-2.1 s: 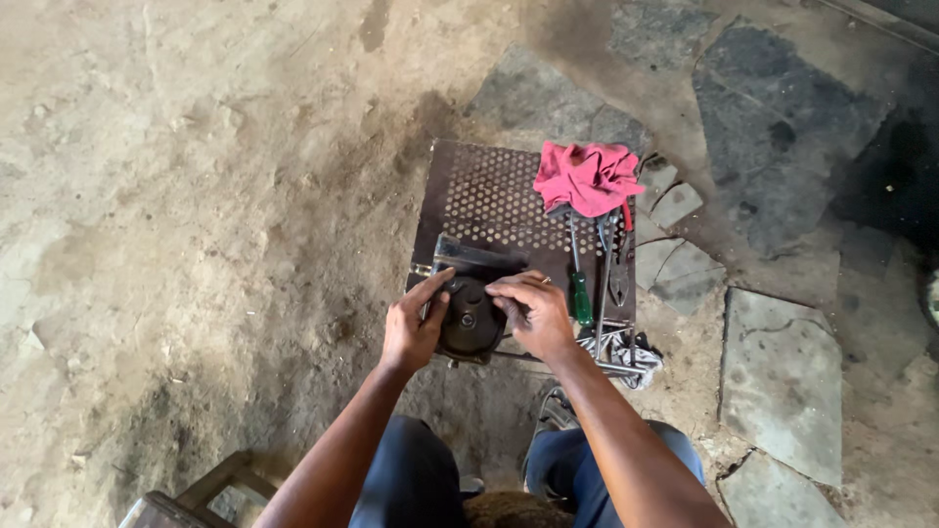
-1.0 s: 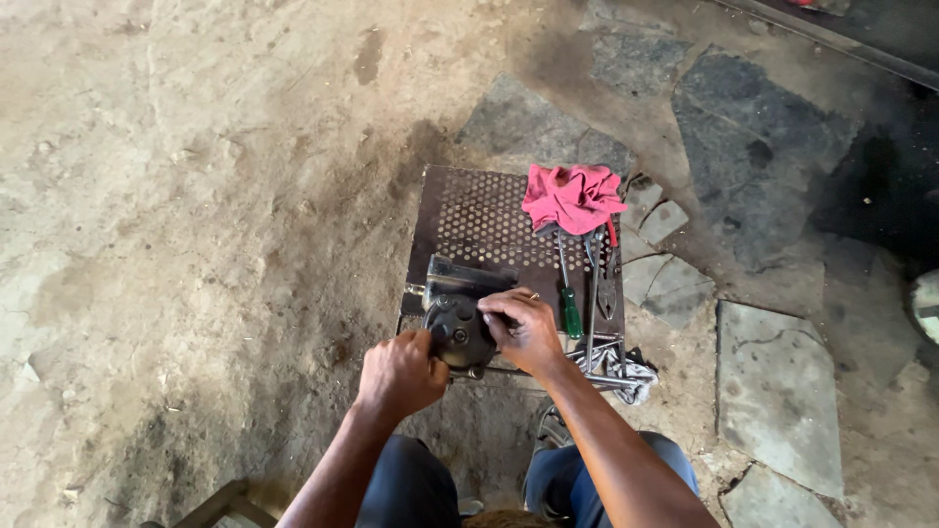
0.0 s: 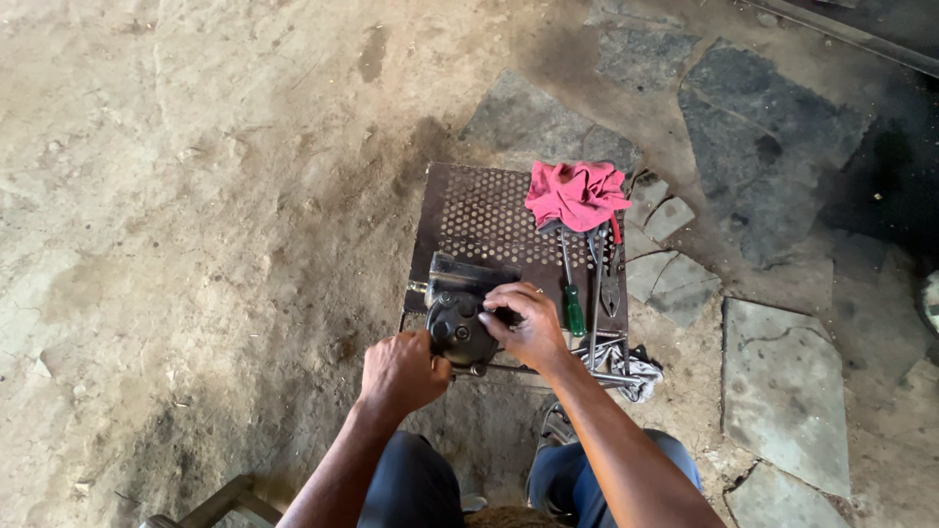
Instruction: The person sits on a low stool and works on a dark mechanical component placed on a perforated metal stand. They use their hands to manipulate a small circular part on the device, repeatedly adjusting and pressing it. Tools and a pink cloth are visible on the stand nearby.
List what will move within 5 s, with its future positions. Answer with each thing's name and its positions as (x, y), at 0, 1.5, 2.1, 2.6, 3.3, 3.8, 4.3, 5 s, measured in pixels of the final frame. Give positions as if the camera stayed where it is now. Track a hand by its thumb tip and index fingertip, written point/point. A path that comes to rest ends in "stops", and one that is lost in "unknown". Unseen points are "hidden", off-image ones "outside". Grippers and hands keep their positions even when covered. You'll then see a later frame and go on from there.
left hand: (440, 358)/(420, 352) (446, 362)/(425, 353) (443, 366)/(425, 361) (445, 348)/(427, 372) (447, 356)/(429, 369) (449, 359)/(428, 358) (442, 371)/(433, 352) (440, 365)/(433, 351)

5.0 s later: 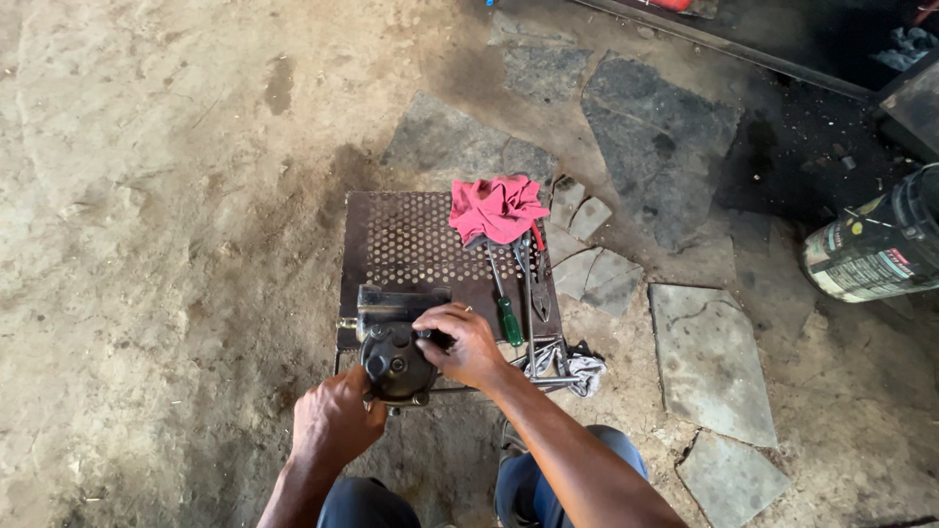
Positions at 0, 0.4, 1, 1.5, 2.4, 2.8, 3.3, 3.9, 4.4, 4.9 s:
left hand: (374, 398)/(364, 385) (377, 397)/(364, 388) (377, 398)/(362, 392) (377, 393)/(361, 376) (401, 378)/(385, 358) (400, 380)/(388, 355) (402, 380)/(385, 364) stops

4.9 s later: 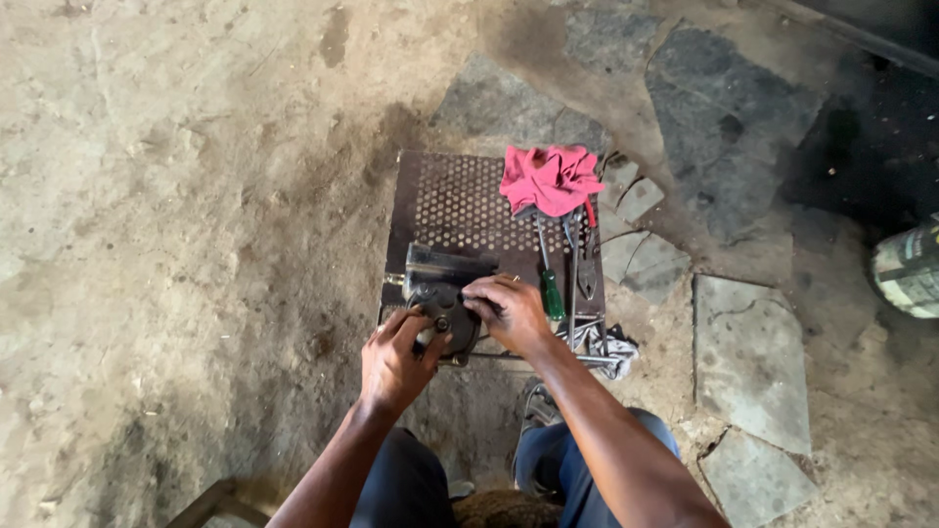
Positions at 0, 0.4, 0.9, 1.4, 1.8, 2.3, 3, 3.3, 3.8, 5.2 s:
small dark bolt: (468, 298) (518, 256) (549, 241) (543, 252) (553, 249) (540, 258) stops
left hand: (445, 336)/(428, 324) (446, 338)/(429, 326) (446, 339)/(429, 325) (447, 339)/(433, 317) (443, 346)/(433, 313) (437, 352)/(428, 331) (471, 369)/(459, 371) (476, 362)/(455, 361) (479, 363)/(455, 367) (481, 363)/(457, 370)
right hand: (469, 300)/(467, 290) (524, 254)/(525, 242) (559, 244)/(560, 233) (547, 245)/(550, 237) (546, 251)/(553, 239) (535, 261)/(539, 250) stops

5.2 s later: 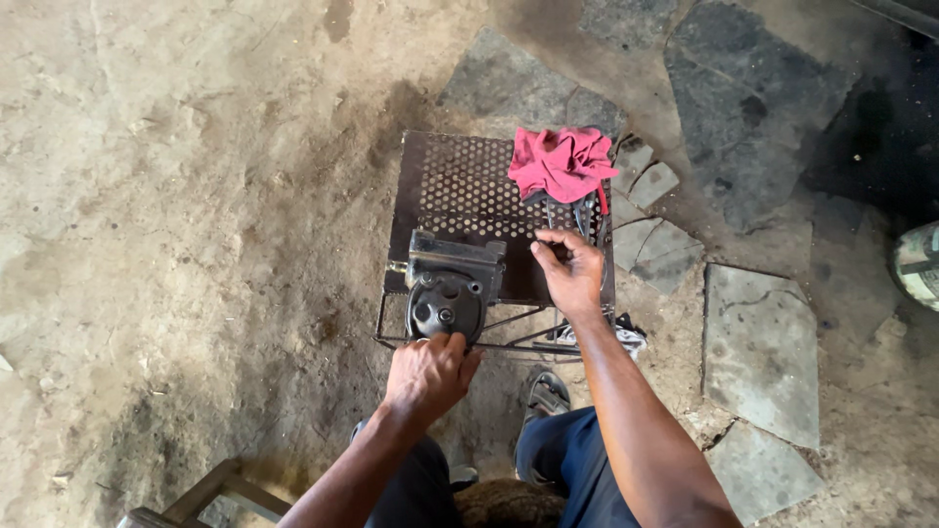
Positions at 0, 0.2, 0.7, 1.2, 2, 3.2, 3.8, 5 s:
small dark bolt: (467, 348) (466, 349) (467, 350) (468, 350) (467, 351) (466, 353) (466, 350) (445, 318)
left hand: (480, 352)/(454, 358) (465, 364)/(458, 347) (481, 354)/(454, 358) (476, 352)/(455, 354) (473, 357)/(462, 356) (474, 363)/(465, 345) (479, 352)/(457, 355) (436, 328)/(441, 288)
right hand: (535, 244)/(539, 235) (534, 246)/(539, 236) (533, 247)/(538, 237) (533, 248)/(538, 238) (532, 248)/(535, 237) (531, 250)/(534, 238) (531, 248)/(534, 238) (456, 319)/(457, 307)

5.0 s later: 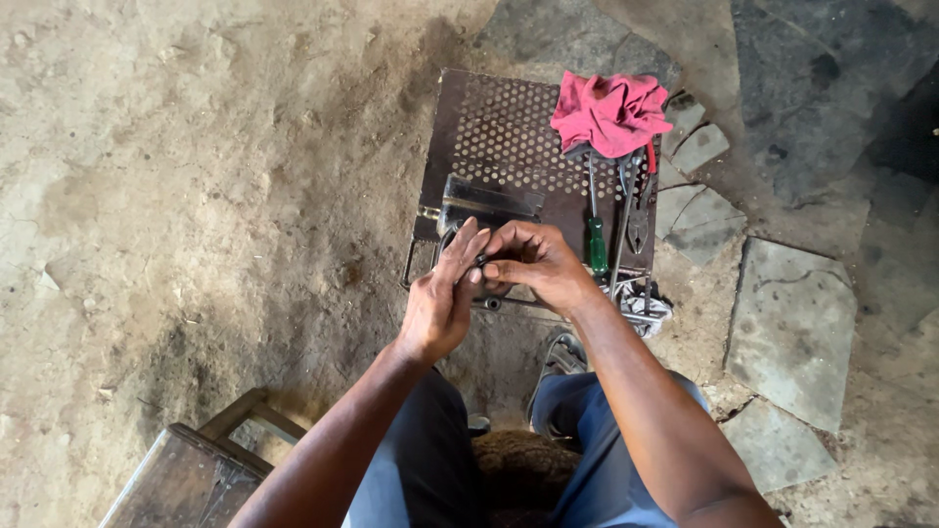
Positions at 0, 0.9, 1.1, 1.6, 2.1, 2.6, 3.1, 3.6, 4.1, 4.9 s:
small dark bolt: hidden (594, 217) (594, 217) (592, 218) (587, 219) (579, 209) (571, 201) (565, 193) (576, 183) (560, 188)
small dark bolt: (481, 263) (585, 198) (584, 199) (583, 200) (579, 202) (575, 199) (571, 196) (568, 193) hidden hidden
small dark bolt: hidden (443, 287) (443, 291) (442, 290) (437, 273) (473, 261) (533, 224) (560, 190) (569, 179) (562, 189)
left hand: (469, 272)/(478, 231) (457, 291)/(430, 294) (450, 296)/(434, 280) (445, 296)/(432, 290) (451, 265)/(445, 261) (467, 271)/(466, 234) (466, 279)/(450, 218) (457, 274)/(463, 244) stops
right hand: (490, 265)/(491, 253) (594, 195)/(595, 184) (595, 193)/(596, 182) (591, 196)/(593, 184) (588, 201)/(578, 184) (490, 265)/(486, 253) (544, 221)/(532, 208) (550, 191)/(558, 184) (562, 183)/(565, 176) (556, 191)/(559, 177)

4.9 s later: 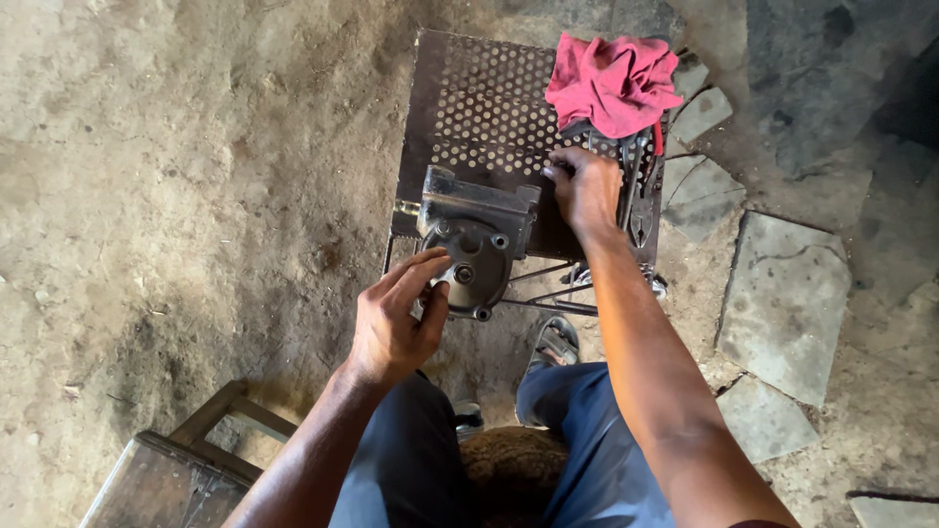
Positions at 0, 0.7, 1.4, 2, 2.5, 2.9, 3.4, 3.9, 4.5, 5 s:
small dark bolt: (555, 167) (583, 159) (574, 169) (584, 151) (567, 172) (526, 220) (510, 236) (514, 234) (503, 237) (501, 234)
left hand: (441, 286)/(447, 258) (438, 287)/(441, 260) (449, 291)/(448, 253) (463, 288)/(451, 239) (468, 287)/(467, 252) (473, 280)/(446, 264) (477, 290)/(463, 262) stops
right hand: (550, 170)/(554, 154) (573, 167)/(577, 146) (569, 170)/(577, 159) (581, 151)/(587, 140) (565, 176)/(572, 166) (527, 227)/(534, 215) (509, 239)/(514, 228) (519, 237)/(514, 229) (507, 244)/(508, 231) (497, 238)/(512, 225)

